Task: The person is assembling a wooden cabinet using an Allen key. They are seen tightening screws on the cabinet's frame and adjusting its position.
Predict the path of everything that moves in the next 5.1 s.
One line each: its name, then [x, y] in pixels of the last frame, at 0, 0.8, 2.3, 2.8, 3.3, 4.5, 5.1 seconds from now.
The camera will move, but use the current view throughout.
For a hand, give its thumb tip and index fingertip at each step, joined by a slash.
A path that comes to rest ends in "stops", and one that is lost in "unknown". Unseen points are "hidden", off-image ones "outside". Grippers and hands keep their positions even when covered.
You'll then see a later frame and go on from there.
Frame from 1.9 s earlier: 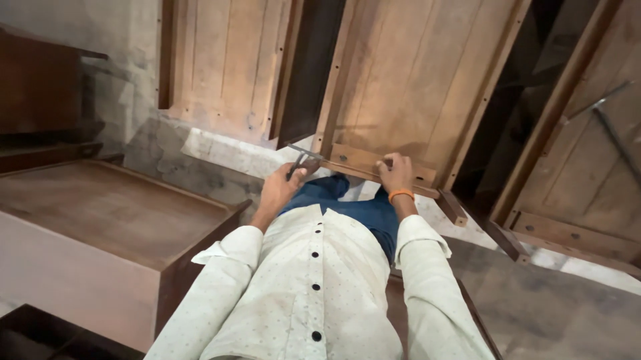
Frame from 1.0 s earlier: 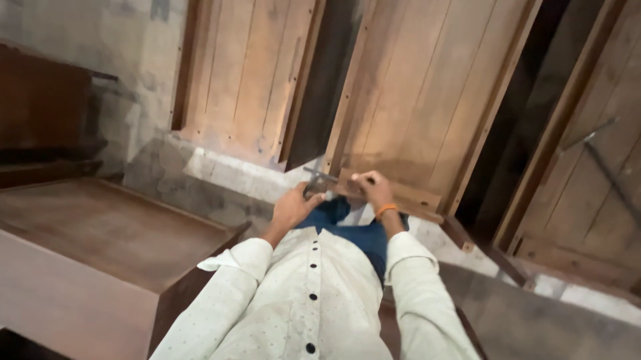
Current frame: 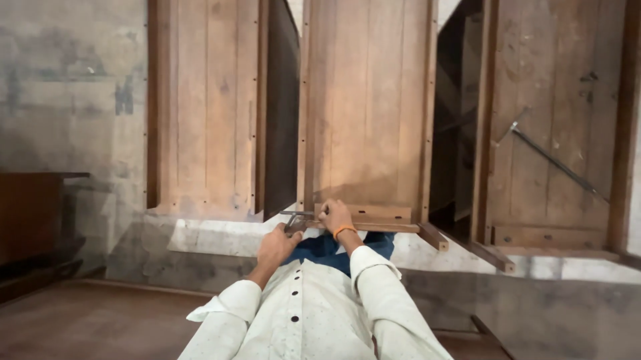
black T-handle Allen key: [290, 222] [272, 249] outside outside outside outside outside
wooden leg frame with slotted plate: [369, 220] [366, 239] outside hidden hidden outside outside
left hand: [300, 234]/[287, 230] [286, 260]/[278, 257] outside outside outside outside outside
right hand: [322, 213]/[325, 208] [452, 312]/[435, 321] outside unknown

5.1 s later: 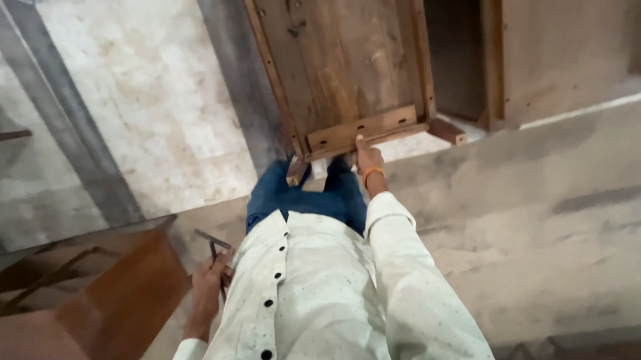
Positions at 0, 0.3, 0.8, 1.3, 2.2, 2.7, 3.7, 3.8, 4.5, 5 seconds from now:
black T-handle Allen key: [216, 265] [230, 243] [283, 194] [299, 181] [308, 185] [318, 189] [316, 185] [317, 185] [320, 190] [319, 190]
left hand: [224, 250]/[234, 251] [233, 222]/[223, 209] [292, 194]/[286, 179] [316, 164]/[303, 163] [316, 161]/[307, 158] [318, 160]/[310, 162] [318, 159]/[298, 160] stops
right hand: [359, 136]/[355, 156] [396, 162]/[394, 170] [430, 140]/[441, 133] [425, 136]/[434, 136] [424, 135]/[433, 137] [426, 131]/[430, 136] [379, 86]/[377, 83] [378, 90]/[377, 90] [381, 94]/[386, 86] [385, 122]/[387, 115]

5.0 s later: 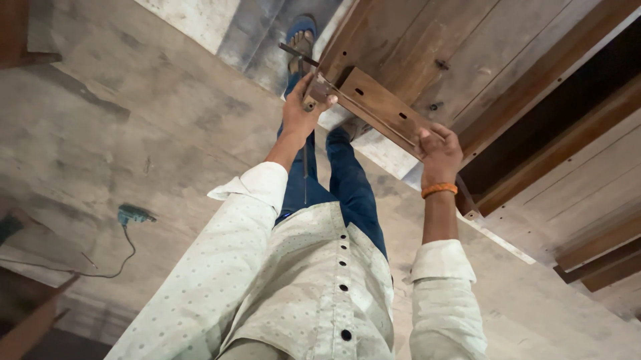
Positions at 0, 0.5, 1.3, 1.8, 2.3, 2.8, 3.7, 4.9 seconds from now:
wooden leg frame with slotted plate: [397, 120] [395, 120] [392, 116] [391, 115] [391, 113] [390, 114] [381, 120] [394, 118]
dark metal bolt: [421, 131] [415, 122] [406, 116] [402, 115] [402, 115] hidden hidden hidden
dark metal bolt: [435, 106] [435, 106] [435, 106] [435, 106] [435, 106] [435, 106] [357, 92] [356, 89]
right hand: [427, 132]/[433, 126] [412, 120]/[419, 118] [404, 118]/[407, 112] [401, 117]/[405, 115] [400, 117]/[409, 117] [404, 109]/[414, 112] [362, 97]/[364, 90] [363, 91]/[363, 87]

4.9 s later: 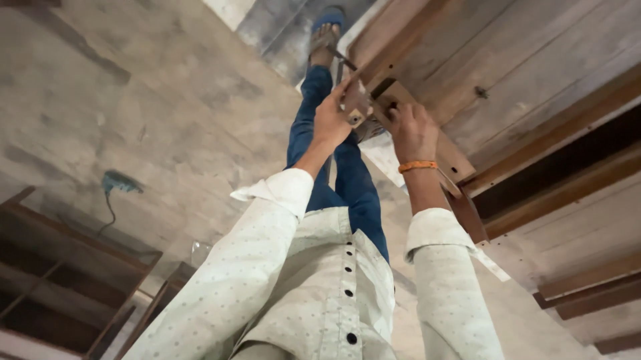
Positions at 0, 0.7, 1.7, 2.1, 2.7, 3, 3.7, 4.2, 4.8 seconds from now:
dark metal bolt: [481, 92] [481, 92] [463, 107] [481, 126] [477, 178] [473, 173] [448, 166] [446, 165] hidden
right hand: [400, 111]/[401, 107] [394, 107]/[401, 106] [461, 118]/[479, 110] [483, 129]/[490, 121] [489, 188]/[487, 180] [483, 184]/[483, 176] [463, 178]/[459, 172] [459, 170]/[454, 167] [453, 173]/[455, 164]

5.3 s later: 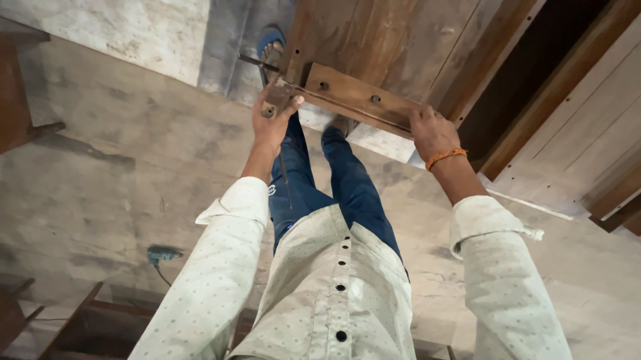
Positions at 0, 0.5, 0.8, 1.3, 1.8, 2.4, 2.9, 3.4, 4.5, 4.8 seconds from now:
black T-handle Allen key: [276, 135] [277, 136] [279, 138] [274, 137] [276, 138] [275, 132] [260, 141] [226, 128] [542, 279] [491, 211]
left hand: [302, 100]/[278, 79] [302, 100]/[280, 81] [304, 99]/[283, 77] [301, 102]/[285, 90] [302, 103]/[287, 87] [302, 102]/[289, 87] [272, 112]/[260, 87] [231, 113]/[228, 108] [349, 183]/[346, 170] [357, 124]/[351, 117]
right hand: [420, 127]/[418, 114] [420, 124]/[424, 116] [419, 122]/[425, 115] [421, 157]/[430, 155] [430, 146]/[436, 144] [427, 145]/[434, 141] [425, 147]/[435, 143] [413, 162]/[418, 162] [614, 342]/[602, 313] [555, 250]/[554, 234]

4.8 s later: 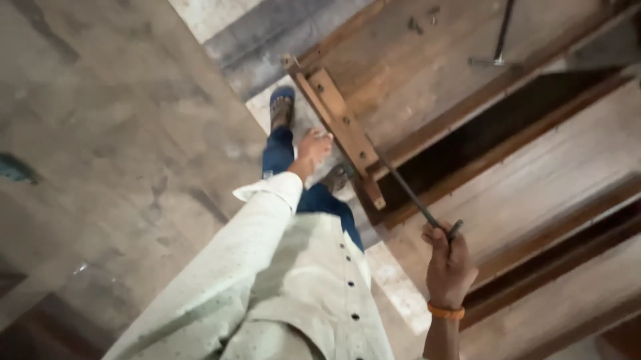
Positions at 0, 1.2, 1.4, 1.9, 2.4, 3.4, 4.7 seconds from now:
black T-handle Allen key: [411, 195] [374, 134] [355, 113] [356, 108] [356, 107] [361, 118] [363, 125]
left hand: [329, 136]/[326, 131] [338, 126]/[322, 116] [339, 127]/[326, 118] [339, 128]/[327, 117] [344, 130]/[327, 112] [345, 129]/[328, 121] [345, 129]/[329, 122]
right hand: [438, 232]/[441, 224] [404, 159]/[408, 150] [381, 144]/[387, 121] [380, 136]/[386, 120] [381, 140]/[374, 122] [394, 145]/[390, 127] [400, 155]/[388, 136]

